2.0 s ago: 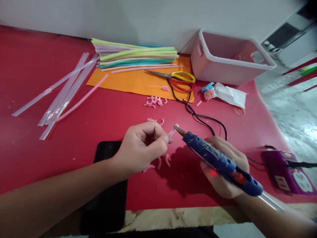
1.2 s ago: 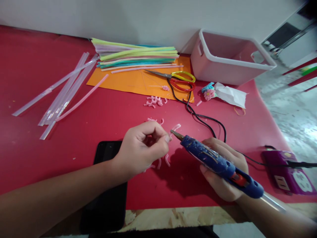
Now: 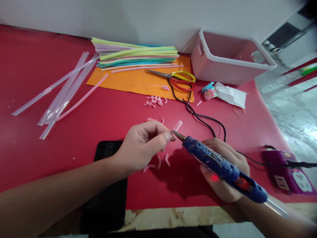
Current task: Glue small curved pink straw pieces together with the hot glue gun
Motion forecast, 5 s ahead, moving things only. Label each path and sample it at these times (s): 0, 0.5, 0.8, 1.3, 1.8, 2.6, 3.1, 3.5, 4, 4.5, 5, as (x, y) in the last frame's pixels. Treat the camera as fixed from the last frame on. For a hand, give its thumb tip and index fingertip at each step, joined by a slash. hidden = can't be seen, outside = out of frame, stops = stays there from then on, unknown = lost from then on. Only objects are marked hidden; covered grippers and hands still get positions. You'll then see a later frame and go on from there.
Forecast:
left hand: (171, 136)/(170, 141) (170, 137)/(169, 143) (170, 137)/(165, 145) (165, 141)/(163, 151) (169, 139)/(168, 149) (168, 136)/(169, 145) (169, 136)/(168, 144) (168, 137)/(165, 146) stops

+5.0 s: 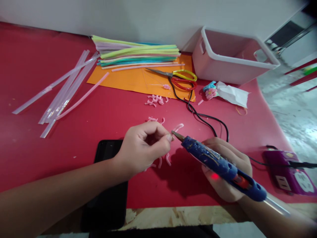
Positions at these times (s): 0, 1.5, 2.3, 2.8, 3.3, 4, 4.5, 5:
blue hot glue gun: (219, 165) (226, 162) (224, 161) (232, 133) (232, 136) (233, 133) (235, 131) (243, 148)
small curved pink straw piece: (177, 128) (175, 131) (176, 127) (193, 156) (195, 164) (195, 161) (187, 138) (173, 120)
left hand: (170, 136)/(166, 146) (167, 140)/(166, 146) (168, 135)/(169, 144) (187, 158)/(184, 172) (190, 164)/(184, 180) (186, 163)/(185, 166) (179, 141)/(178, 147) (168, 124)/(165, 128)
right hand: (204, 163)/(202, 160) (206, 161)/(205, 158) (201, 161)/(199, 156) (205, 155)/(205, 140) (203, 159)/(206, 144) (202, 152)/(207, 139) (210, 144)/(206, 136) (210, 154)/(206, 151)

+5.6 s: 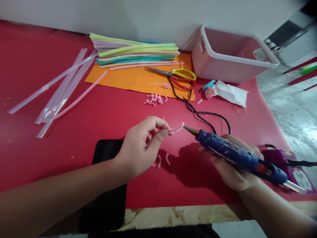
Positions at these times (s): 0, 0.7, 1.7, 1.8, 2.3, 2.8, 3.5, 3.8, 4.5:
blue hot glue gun: (237, 155) (236, 155) (235, 163) (235, 165) (232, 161) (227, 161) (233, 160) (231, 161) (234, 163)
left hand: (166, 130)/(167, 133) (167, 132)/(169, 134) (169, 131)/(169, 134) (169, 131)/(169, 134) (171, 133)/(170, 137) (170, 135)/(168, 140) (175, 134)/(172, 139) stops
right hand: (213, 155)/(207, 151) (212, 155)/(206, 152) (212, 158)/(210, 158) (212, 159)/(211, 159) (211, 157)/(210, 156) (209, 157)/(210, 157) (211, 156)/(209, 152) stops

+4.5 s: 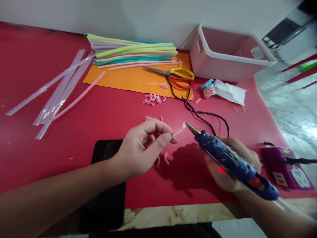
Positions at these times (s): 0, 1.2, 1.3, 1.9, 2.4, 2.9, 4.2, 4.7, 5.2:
blue hot glue gun: (231, 162) (226, 163) (223, 163) (220, 165) (216, 163) (215, 166) (225, 164) (220, 163) (223, 163)
left hand: (171, 135)/(169, 141) (173, 136)/(170, 142) (173, 136)/(170, 141) (173, 135)/(170, 141) (173, 132)/(170, 139) (173, 132)/(170, 138) (168, 131)/(169, 134) (179, 132)/(171, 137) (182, 133)/(171, 139)
right hand: (208, 154)/(207, 154) (204, 156)/(205, 155) (203, 156)/(203, 155) (200, 157)/(201, 156) (199, 158)/(199, 155) (198, 158)/(199, 157) (201, 157)/(202, 154) (197, 155)/(199, 153) (199, 153)/(201, 154)

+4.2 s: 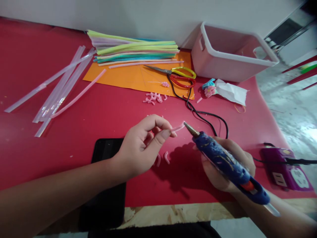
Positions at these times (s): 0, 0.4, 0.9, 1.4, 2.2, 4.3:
blue hot glue gun: (226, 163) (221, 162) (225, 163) (222, 160) (220, 167) (222, 149)
left hand: (170, 130)/(170, 133) (180, 131)/(172, 136) (184, 131)/(173, 137) (180, 130)/(171, 138) (177, 133)/(171, 139) (173, 132)/(172, 137)
right hand: (202, 156)/(203, 154) (198, 155)/(200, 152) (200, 152)/(202, 153) (200, 154)/(203, 152) (200, 159)/(202, 156) (201, 148)/(208, 139)

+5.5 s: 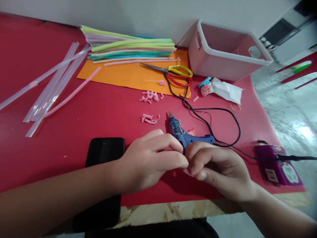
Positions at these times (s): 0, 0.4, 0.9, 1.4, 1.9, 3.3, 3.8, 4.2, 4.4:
small curved pink straw piece: (188, 172) (193, 177) (196, 179) (194, 180) (193, 179) (191, 178) (194, 176) (188, 179) (192, 177)
right hand: (194, 176)/(191, 179) (197, 184)/(189, 174) (213, 209)/(193, 175) (204, 185)/(196, 186) (202, 180)/(196, 184) (201, 183)/(194, 184) (215, 202)/(194, 173) (195, 185)/(190, 184) (197, 188)/(190, 180)

